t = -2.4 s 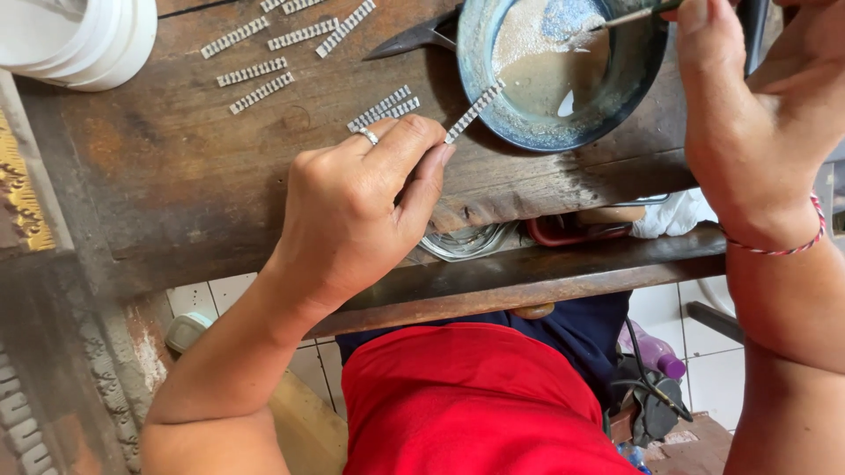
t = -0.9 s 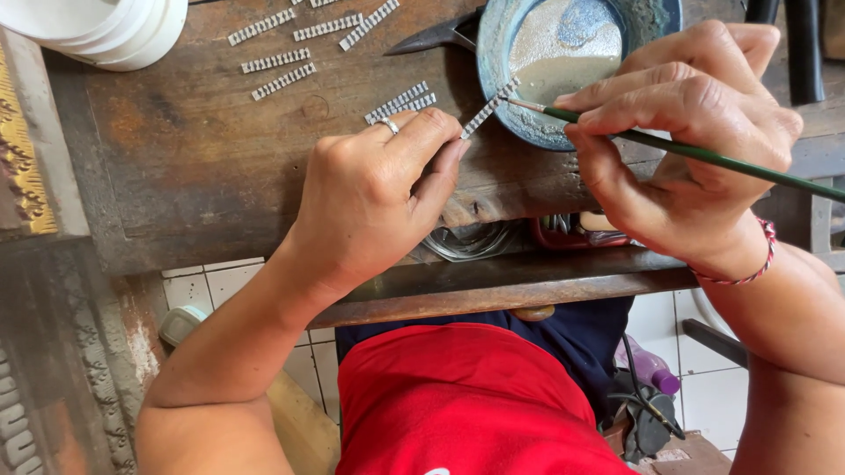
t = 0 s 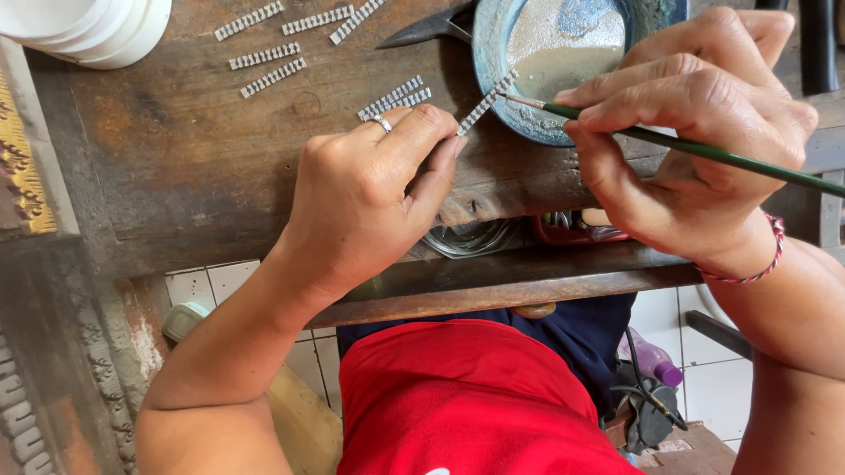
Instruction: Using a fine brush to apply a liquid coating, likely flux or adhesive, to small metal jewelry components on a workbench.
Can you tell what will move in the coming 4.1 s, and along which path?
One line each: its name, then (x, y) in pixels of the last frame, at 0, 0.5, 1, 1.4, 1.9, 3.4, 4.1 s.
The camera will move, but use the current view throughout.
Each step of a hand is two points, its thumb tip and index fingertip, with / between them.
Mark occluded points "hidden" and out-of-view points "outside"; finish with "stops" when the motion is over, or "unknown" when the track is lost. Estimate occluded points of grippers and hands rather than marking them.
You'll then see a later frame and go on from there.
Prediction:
green fine-tipped paintbrush: (684, 145) (681, 147) (682, 145) (683, 147) (681, 148) (711, 19) (695, 92)
right hand: (577, 103)/(593, 118) (578, 104)/(589, 119) (580, 101)/(591, 118) (580, 103)/(592, 119) (575, 109)/(586, 120) (699, 25)/(749, 5) (607, 87)/(647, 93)

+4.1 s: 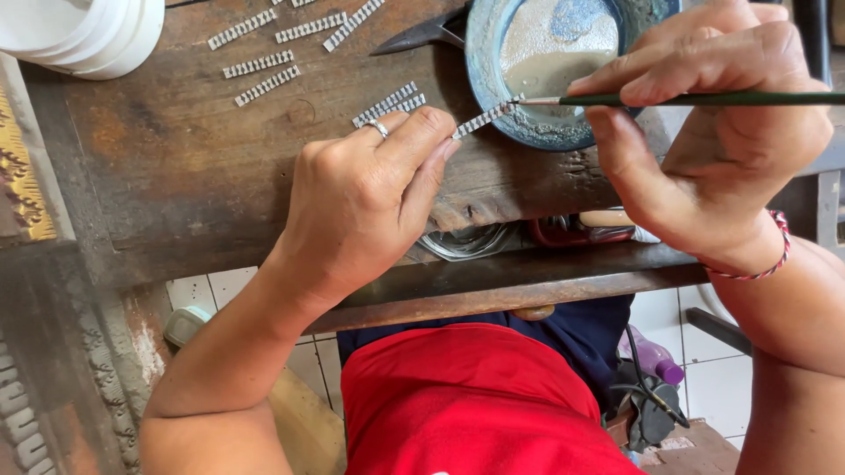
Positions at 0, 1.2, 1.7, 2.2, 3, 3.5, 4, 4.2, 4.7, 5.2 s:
green fine-tipped paintbrush: (687, 99) (682, 112) (678, 118) (679, 119) (682, 125) (677, 132) (670, 132) (672, 127) (665, 129) (663, 129)
right hand: (600, 94)/(640, 100) (599, 101)/(641, 107) (591, 99)/(626, 111) (592, 100)/(626, 112) (608, 113)/(644, 117) (593, 101)/(614, 117) (591, 104)/(610, 115) (589, 97)/(613, 120) stops

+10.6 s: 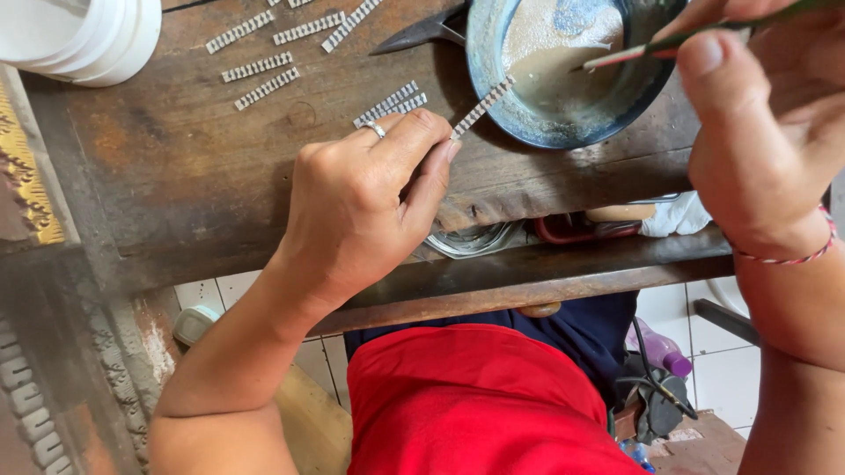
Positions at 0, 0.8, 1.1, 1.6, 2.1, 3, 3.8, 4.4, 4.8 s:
green fine-tipped paintbrush: (726, 28) (684, 134) (684, 132) (679, 134) stops
right hand: (687, 53)/(728, 39) (602, 108)/(624, 121) (598, 104)/(617, 123) (586, 101)/(605, 126) (586, 97)/(602, 125) (590, 95)/(601, 121) (592, 93)/(608, 118) (587, 91)/(603, 115) (586, 91)/(598, 120)

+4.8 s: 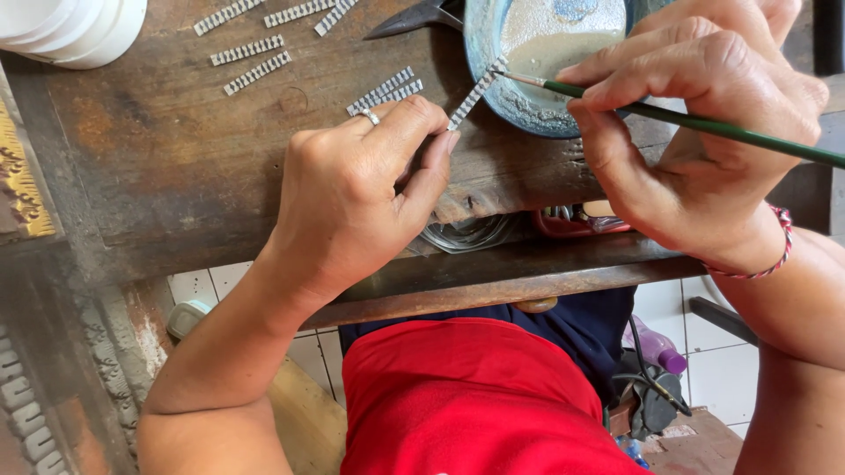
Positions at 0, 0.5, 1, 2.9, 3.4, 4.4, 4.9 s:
green fine-tipped paintbrush: (680, 117) (681, 115) (700, 97) (679, 5) (705, 70) (696, 100) (690, 100)
left hand: (435, 128)/(433, 141) (435, 126)/(430, 144) (437, 130)/(431, 145) (426, 109)/(427, 120) stops
right hand: (587, 76)/(599, 106) (592, 74)/(605, 99) (608, 74)/(646, 69) (712, 2)/(706, 0) (615, 60)/(662, 55) (604, 72)/(631, 90) (601, 73)/(632, 89)

